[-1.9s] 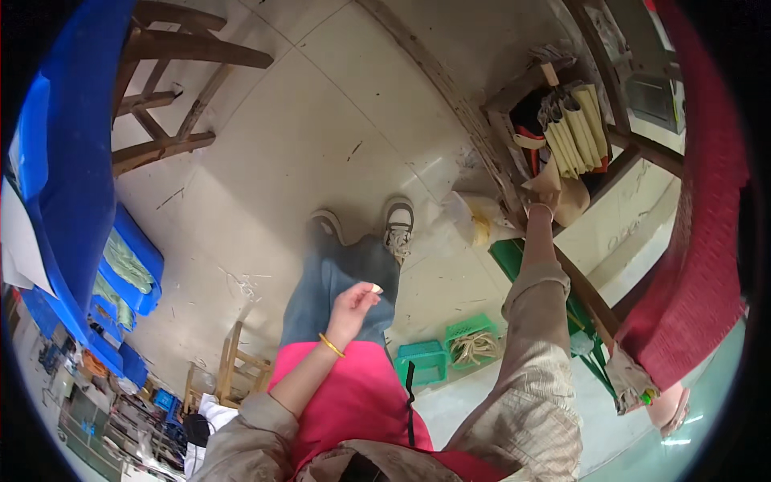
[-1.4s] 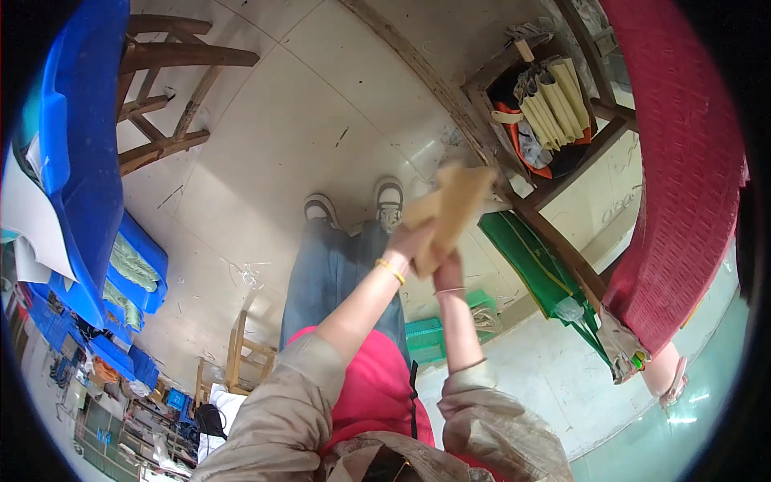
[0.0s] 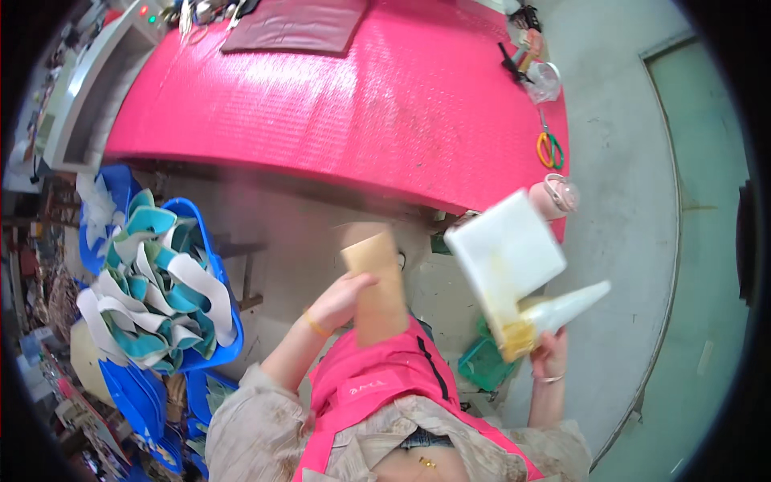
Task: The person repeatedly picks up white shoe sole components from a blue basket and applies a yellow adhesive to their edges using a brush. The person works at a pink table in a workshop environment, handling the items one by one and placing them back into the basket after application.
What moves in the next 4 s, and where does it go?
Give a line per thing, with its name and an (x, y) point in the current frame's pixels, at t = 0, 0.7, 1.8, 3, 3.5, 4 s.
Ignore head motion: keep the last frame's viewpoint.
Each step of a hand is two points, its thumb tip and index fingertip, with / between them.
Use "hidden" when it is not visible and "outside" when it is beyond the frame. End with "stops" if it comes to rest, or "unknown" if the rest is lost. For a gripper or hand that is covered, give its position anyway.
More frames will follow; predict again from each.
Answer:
tan paper sheet: (377, 287) (455, 181) (463, 174) (463, 174) (451, 176) (460, 177)
white glue pot: (506, 259) (538, 111) (507, 130) (507, 130) (508, 128) (542, 149)
white cone cap: (566, 308) (593, 149) (515, 169) (515, 169) (519, 169) (546, 181)
pink lidded cup: (554, 198) hidden (560, 198) (564, 103) stops
left hand: (374, 278)/(382, 272) (423, 151)/(423, 152) (432, 150)/(441, 121) (499, 146)/(507, 107) (458, 153)/(462, 146) (490, 158)/(489, 154)
right hand: (542, 335)/(550, 303) (570, 171)/(576, 161) (535, 204)/(568, 221) (535, 146)/(548, 137) (520, 155)/(514, 102) (556, 174)/(558, 126)

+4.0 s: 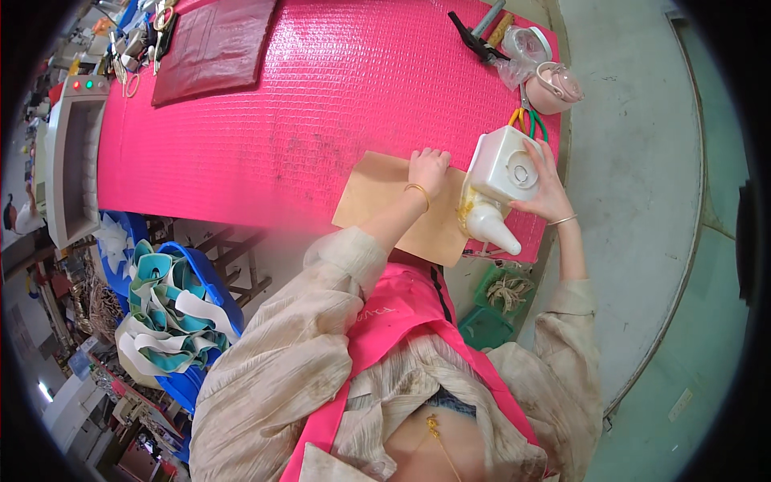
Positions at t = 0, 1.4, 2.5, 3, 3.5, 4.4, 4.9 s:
tan paper sheet: (398, 207) (414, 200) stops
white cone cap: (492, 228) (548, 305) (534, 178) stops
white and teal shoe upper: (205, 313) hidden (212, 308) (196, 347) (240, 263) (375, 221) (389, 217)
left hand: (444, 168)/(442, 164) (505, 178)/(517, 150) (198, 301)/(200, 304) (168, 347)/(163, 343) (227, 286)/(243, 265) (348, 210)/(370, 214) (364, 206)/(386, 211)
right hand: (516, 205)/(527, 140) (569, 333)/(568, 304) (203, 302)/(190, 289) (193, 351)/(192, 342) (260, 319)/(257, 308) (486, 265)/(488, 257) (490, 278)/(496, 263)

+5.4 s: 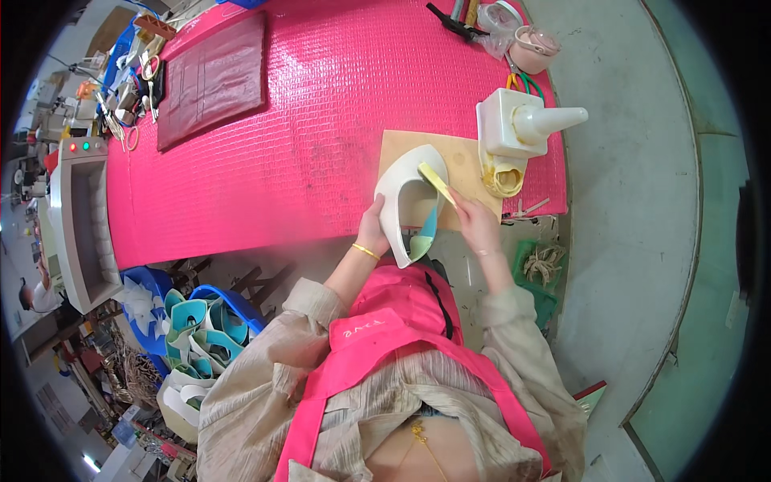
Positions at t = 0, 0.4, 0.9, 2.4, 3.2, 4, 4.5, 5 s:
yellow glue brush: (441, 187) (439, 179) (447, 167) (429, 210) (436, 183) (421, 180) (448, 98) (396, 193)
white and teal shoe upper: (412, 202) (411, 204) (416, 212) (347, 186) (370, 168) (386, 140) (417, 168) (370, 193)
left hand: (381, 191)/(399, 194) (381, 194)/(399, 194) (379, 191)/(404, 196) (339, 181)/(355, 166) (332, 131)/(361, 120) (352, 79)/(378, 80) (396, 163)/(408, 168) (332, 180)/(359, 176)
right hand: (464, 210)/(459, 190) (458, 197)/(451, 180) (475, 196)/(467, 172) (463, 244)/(454, 221) (469, 209)/(459, 181) (449, 208)/(442, 187) (456, 138)/(447, 112) (431, 225)/(416, 205)

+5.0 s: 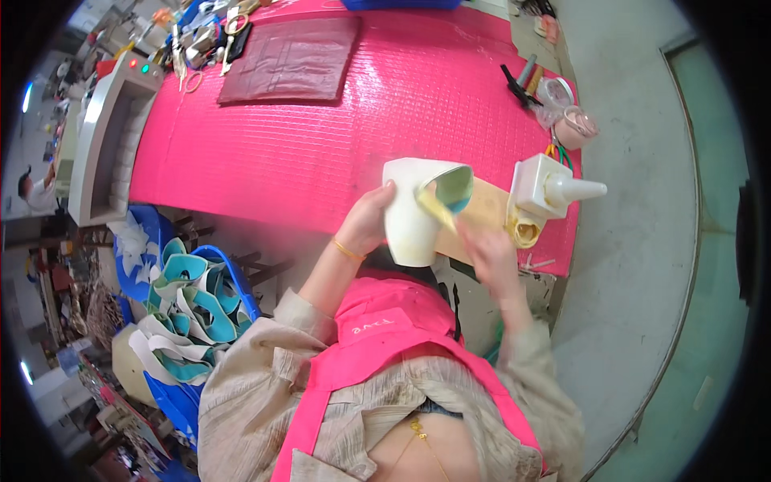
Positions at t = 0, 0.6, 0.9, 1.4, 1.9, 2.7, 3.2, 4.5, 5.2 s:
yellow glue brush: (440, 212) (317, 164) (254, 101) (252, 100) (273, 93) (296, 88) (288, 130) (476, 236) (531, 244)
white and teal shoe upper: (419, 205) (243, 124) (152, 105) (165, 95) stops
white and teal shoe upper: hidden hidden hidden hidden hidden hidden hidden (238, 301) (457, 225)
left hand: (394, 182)/(415, 187) (215, 137)/(232, 126) (136, 111)/(144, 103) (154, 111)/(157, 119) (255, 38)/(244, 32) (242, 119)/(246, 109) (213, 248)/(212, 240) (196, 299)/(211, 274) (435, 205)/(452, 210)
right hand: (463, 246)/(457, 225) (344, 173)/(330, 158) (265, 109)/(262, 95) (255, 107)/(256, 95) (273, 105)/(277, 90) (288, 104)/(297, 99) (293, 146)/(290, 148) (482, 259)/(488, 246) (540, 263)/(543, 257)

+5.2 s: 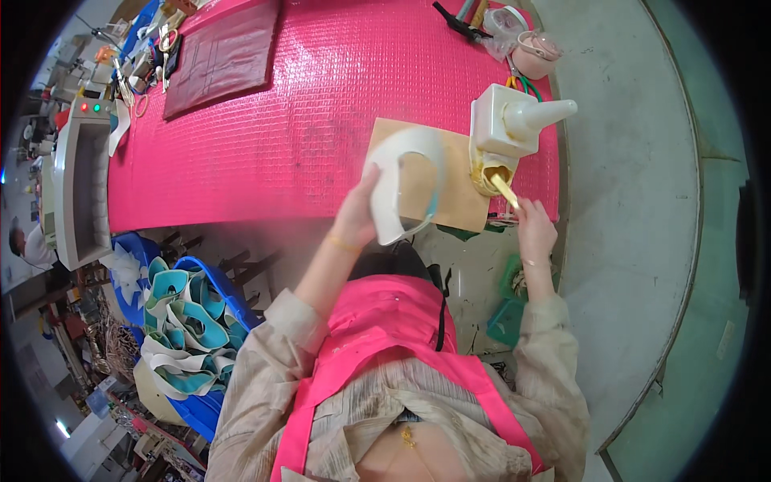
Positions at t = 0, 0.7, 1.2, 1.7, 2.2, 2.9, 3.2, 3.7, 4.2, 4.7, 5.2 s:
tan paper sheet: (431, 176) (431, 176) (431, 176) (427, 180) (416, 167) stops
yellow glue brush: (505, 190) (430, 184) (420, 252) (393, 100) (401, 67) (482, 178) (472, 194) (398, 154) (389, 208) (367, 101) (338, 141)
white and teal shoe upper: (404, 183) (409, 193) (410, 199) (414, 217) (332, 233) (333, 178) (356, 179) (317, 175) (322, 157) (333, 135) (326, 178)
left hand: (372, 166)/(396, 167) (378, 186)/(400, 189) (375, 181)/(398, 184) (399, 210)/(401, 233) (301, 239)/(326, 243) (337, 196)/(336, 166) (359, 196)/(346, 152) (309, 175)/(318, 147) (281, 127)/(314, 113) (296, 95)/(325, 87) (302, 165)/(319, 156)
right hand: (519, 210)/(522, 203) (444, 202)/(444, 193) (454, 262)/(448, 251) (409, 132)/(414, 120) (408, 91)/(417, 93) (496, 195)/(499, 188) (497, 226)/(495, 202) (432, 192)/(427, 170) (419, 215)/(408, 201) (383, 131)/(373, 114) (370, 148)/(361, 135)

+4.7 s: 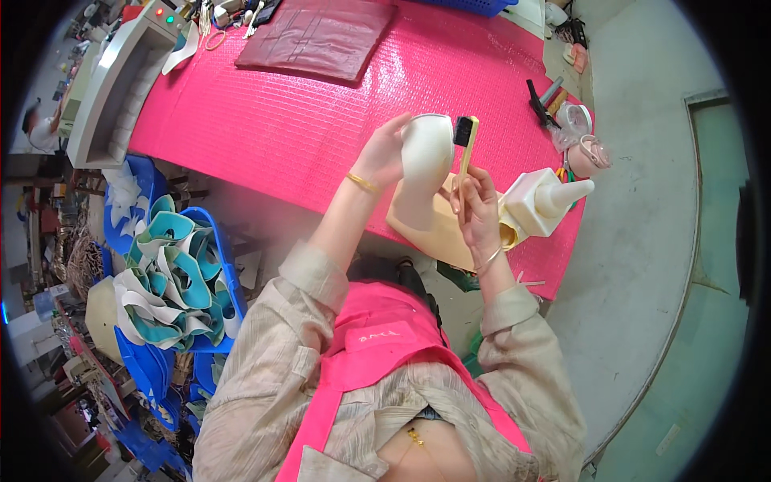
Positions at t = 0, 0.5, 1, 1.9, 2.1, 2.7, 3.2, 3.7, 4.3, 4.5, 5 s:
yellow glue brush: (465, 152) (426, 173) (441, 222) (318, 158) (308, 134) (257, 142) (250, 180) (230, 245) (140, 208) (246, 257) (506, 244)
white and teal shoe upper: (424, 166) (402, 200) (414, 180) (253, 122) (170, 78) (161, 92) stops
white and teal shoe upper: hidden hidden hidden hidden hidden hidden (100, 304) (104, 312) (121, 244) (219, 223) (279, 185)
left hand: (404, 114)/(432, 121) (385, 179)/(400, 178) (399, 167)/(415, 167) (221, 123)/(239, 112) (153, 88)/(165, 78) (146, 112)/(145, 115) (105, 258)/(97, 256) (105, 310)/(105, 320) (122, 263)/(147, 240) (213, 223)/(231, 217) (264, 176)/(281, 170)
right hand: (468, 183)/(463, 165) (451, 191)/(448, 177) (460, 247)/(460, 234) (347, 165)/(339, 156) (320, 143)/(318, 131) (265, 144)/(263, 136) (261, 178)/(255, 173) (239, 245)/(234, 239) (144, 260)/(140, 239) (245, 285)/(239, 266) (504, 256)/(516, 255)

